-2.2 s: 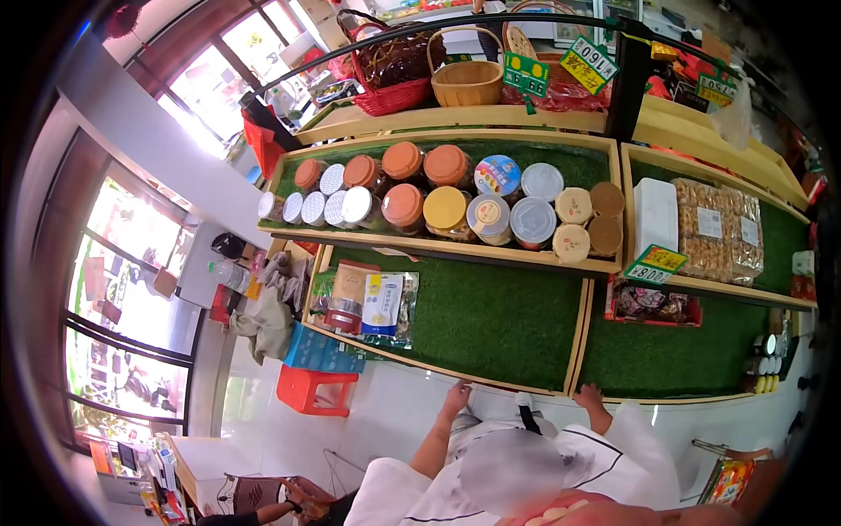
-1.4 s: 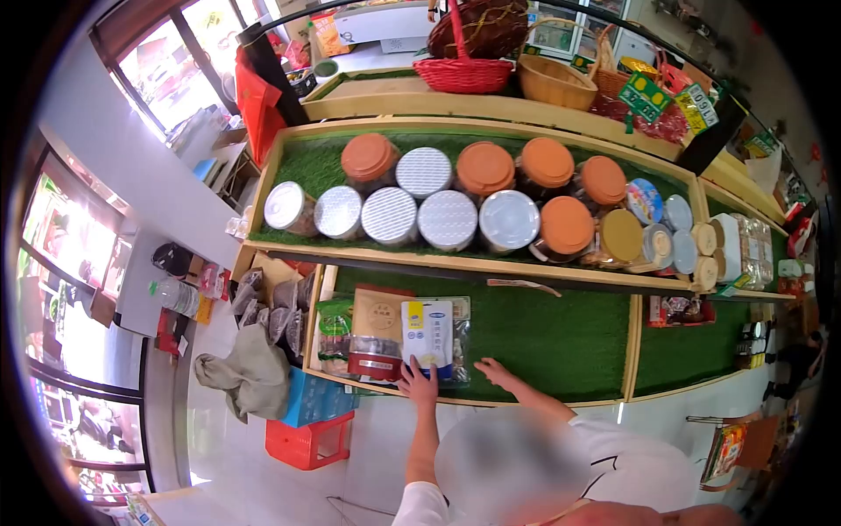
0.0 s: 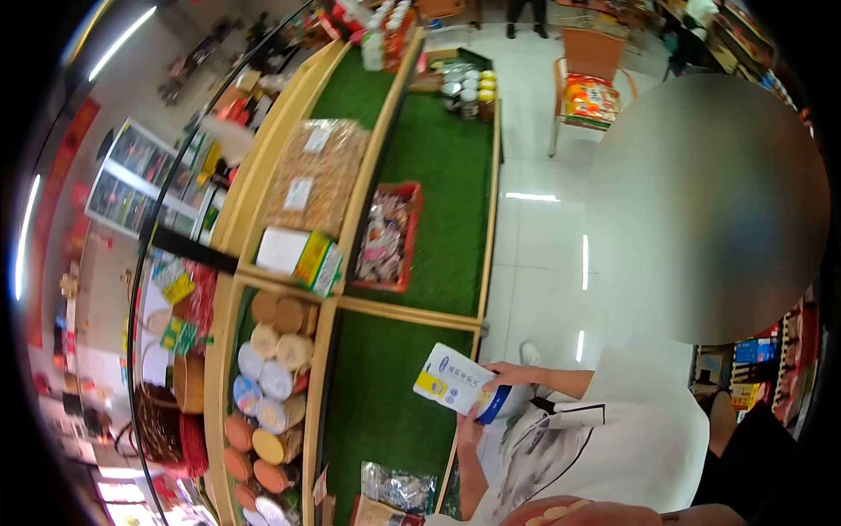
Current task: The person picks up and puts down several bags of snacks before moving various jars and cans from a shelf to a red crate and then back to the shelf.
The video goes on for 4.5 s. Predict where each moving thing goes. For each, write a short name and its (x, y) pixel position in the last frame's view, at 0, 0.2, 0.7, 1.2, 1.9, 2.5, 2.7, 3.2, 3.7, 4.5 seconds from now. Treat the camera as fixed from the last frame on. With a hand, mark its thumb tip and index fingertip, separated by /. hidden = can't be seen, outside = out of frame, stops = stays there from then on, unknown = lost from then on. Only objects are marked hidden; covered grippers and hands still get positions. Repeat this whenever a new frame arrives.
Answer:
white, yellow and blue pouch: (460, 384) (496, 303) (512, 228) (466, 156) (459, 129) stops
clear snack bag with dark green print: (405, 490) (405, 490) (405, 490) (405, 490) (405, 490) (405, 490) (405, 490) (405, 490) (405, 490) (387, 488)
left hand: (477, 407)/(468, 395) (502, 331)/(497, 321) (519, 241)/(515, 239) (470, 164)/(463, 166) (476, 129)/(462, 142) (489, 238)/(476, 252) (524, 317)/(520, 327) (621, 322)/(620, 320) (537, 436)/(534, 436) (409, 504)/(400, 512)
right hand: (485, 389)/(478, 380) (524, 318)/(518, 309) (539, 237)/(536, 235) (494, 150)/(497, 151) (479, 120)/(479, 116) (490, 158)/(485, 145) (486, 197)/(478, 183) (495, 333)/(486, 334) (454, 382)/(452, 375) (400, 484)/(406, 472)

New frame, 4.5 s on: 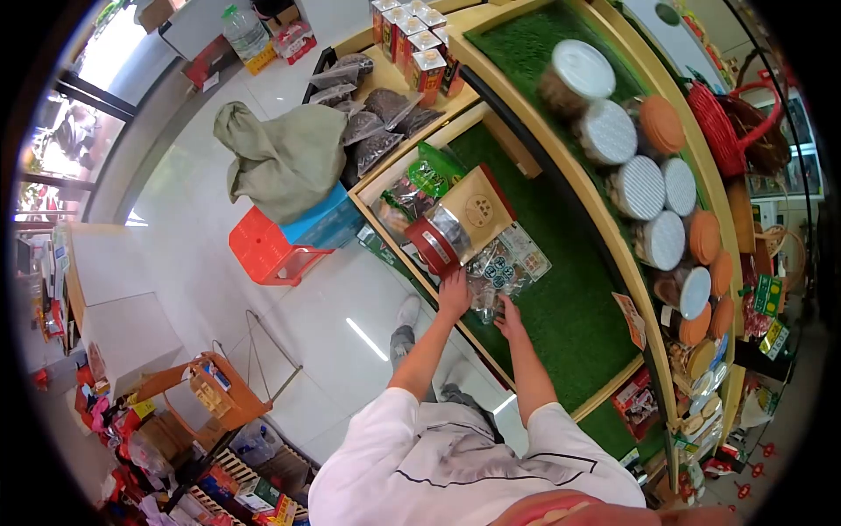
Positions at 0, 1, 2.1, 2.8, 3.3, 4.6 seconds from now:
clear snack bag with dark green print: (502, 272) (534, 425) (568, 488) (620, 461) stops
left hand: (470, 288)/(462, 263) (527, 419)/(522, 413) (578, 486)/(576, 483) (619, 472)/(619, 468) (615, 476)/(615, 466) (477, 494)/(473, 488)
right hand: (499, 295)/(499, 300) (528, 453)/(528, 455) (554, 506)/(558, 503) (617, 483)/(622, 481) (617, 484)/(624, 484) (559, 456)/(568, 443)

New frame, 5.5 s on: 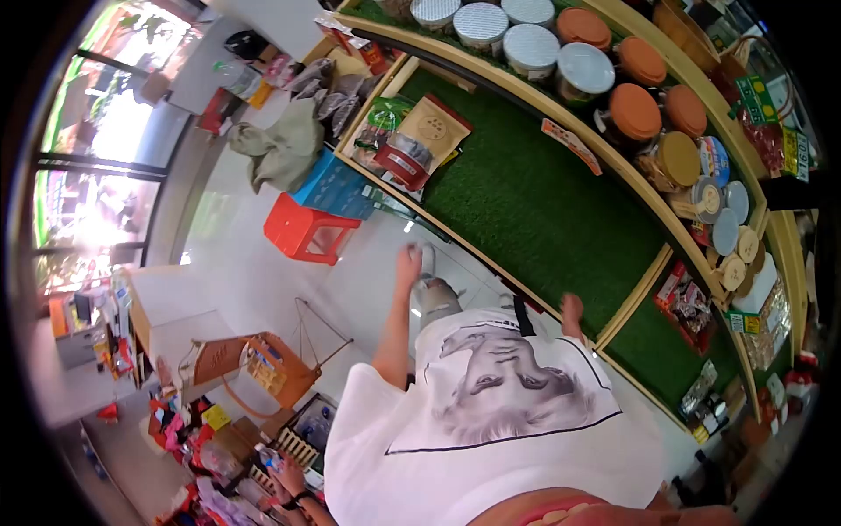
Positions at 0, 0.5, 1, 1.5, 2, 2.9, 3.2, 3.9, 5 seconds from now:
brown kraft pouch with red base: (423, 141) (424, 142) (450, 176) (537, 374) (549, 449) (657, 406) (680, 393) (687, 378) (684, 378)
left hand: (419, 250)/(413, 244) (393, 147)/(386, 142) (423, 194)/(419, 192) (503, 386)/(506, 382) (542, 453)/(555, 442) (661, 413)/(660, 406) (680, 399)/(678, 395) (678, 404)/(675, 403) (526, 415)/(522, 407)
right hand: (566, 293)/(563, 294) (413, 152)/(427, 165) (453, 187)/(466, 209) (527, 391)/(523, 377) (537, 460)/(539, 456) (654, 424)/(652, 421) (685, 414)/(678, 414) (677, 402)/(685, 396) (605, 369)/(617, 353)

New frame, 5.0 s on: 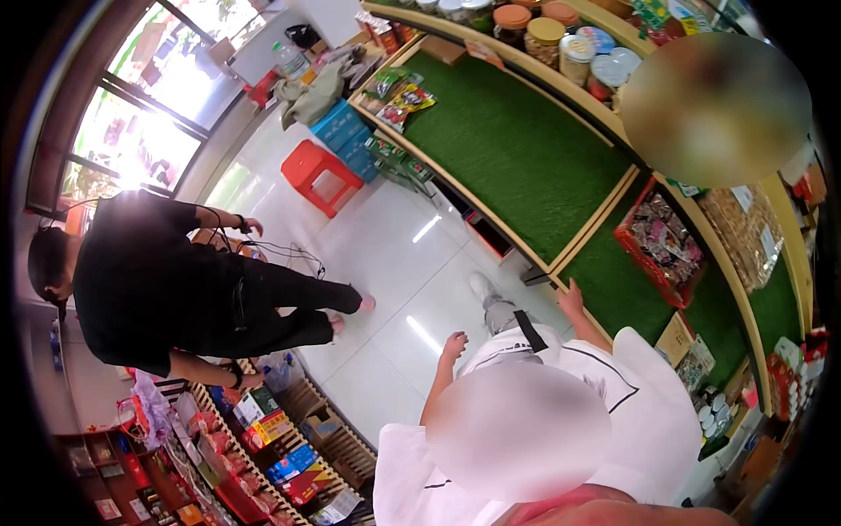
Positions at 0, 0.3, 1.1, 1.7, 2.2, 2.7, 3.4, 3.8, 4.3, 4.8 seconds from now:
yellow and red snack bag: (406, 105) (406, 105) (407, 105) (412, 119) (444, 192) (465, 305) (605, 329) (658, 349) (675, 355) (676, 351)
left hand: (466, 335)/(465, 331) (436, 302)/(435, 301) (386, 110)/(381, 101) (397, 112)/(404, 116) (419, 181)/(437, 185) (459, 287)/(465, 298) (606, 324)/(613, 322) (658, 348)/(660, 342) (669, 355)/(668, 339) (657, 354)/(658, 337)
right hand: (558, 289)/(573, 277) (537, 274)/(561, 273) (427, 127)/(431, 134) (408, 120)/(413, 120) (422, 196)/(430, 199) (439, 309)/(445, 314) (599, 345)/(603, 349) (660, 366)/(652, 373) (678, 376)/(681, 371) (655, 390)/(669, 387)

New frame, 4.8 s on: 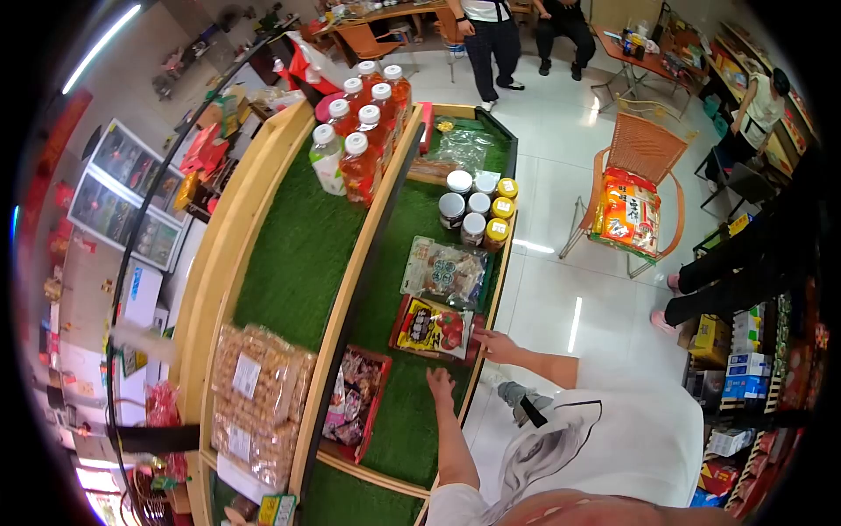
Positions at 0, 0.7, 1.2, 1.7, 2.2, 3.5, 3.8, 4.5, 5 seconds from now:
green snack bag: outside outside outside outside outside outside outside (457, 478) (425, 387)
left hand: (445, 368)/(429, 366) outside outside outside outside outside outside (453, 490)/(446, 478) (429, 395)/(419, 388)
right hand: (483, 354)/(471, 335) (497, 469)/(495, 463) (441, 507)/(437, 501) outside/(391, 524) outside outside outside (474, 482)/(478, 475) (445, 378)/(437, 370)

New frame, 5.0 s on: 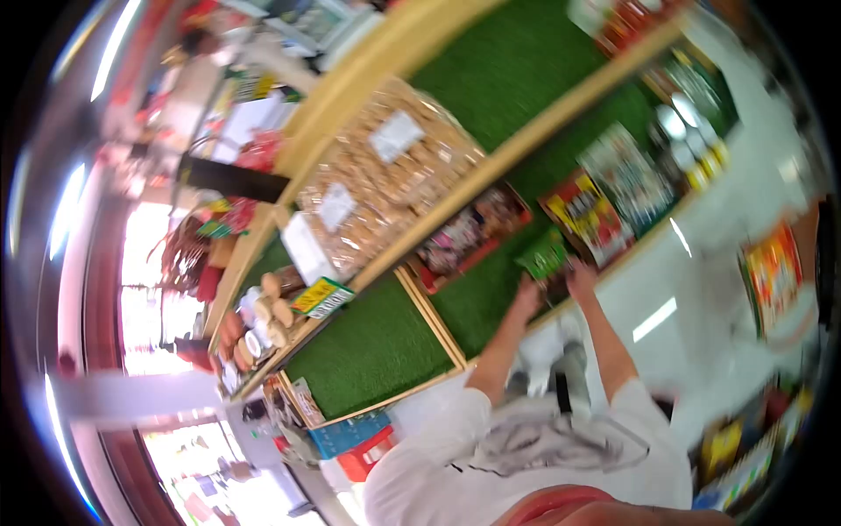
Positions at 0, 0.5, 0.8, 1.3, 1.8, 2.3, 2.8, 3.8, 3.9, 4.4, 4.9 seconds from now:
clear bag of orange snacks with white label: (306, 400) (306, 400) (306, 400) (306, 400) (306, 400) (306, 400) (305, 401) (335, 410) (350, 419) (439, 437) (495, 377)
left hand: (548, 274)/(541, 262) (518, 327)/(514, 315) (449, 420)/(448, 414) (458, 470)/(463, 466) (404, 456)/(407, 455) (368, 452)/(371, 451) (302, 414)/(298, 413) (324, 429)/(326, 422) (339, 434)/(340, 425) (420, 450)/(426, 437) (471, 402)/(477, 383)
right hand: (569, 270)/(568, 257) (566, 307)/(568, 282) (533, 326)/(533, 305) (464, 374)/(467, 356) (424, 386)/(430, 374) (399, 387)/(409, 385) (323, 409)/(331, 406) (340, 429)/(347, 417) (349, 442)/(359, 431) (429, 463)/(445, 456) (489, 409)/(511, 400)

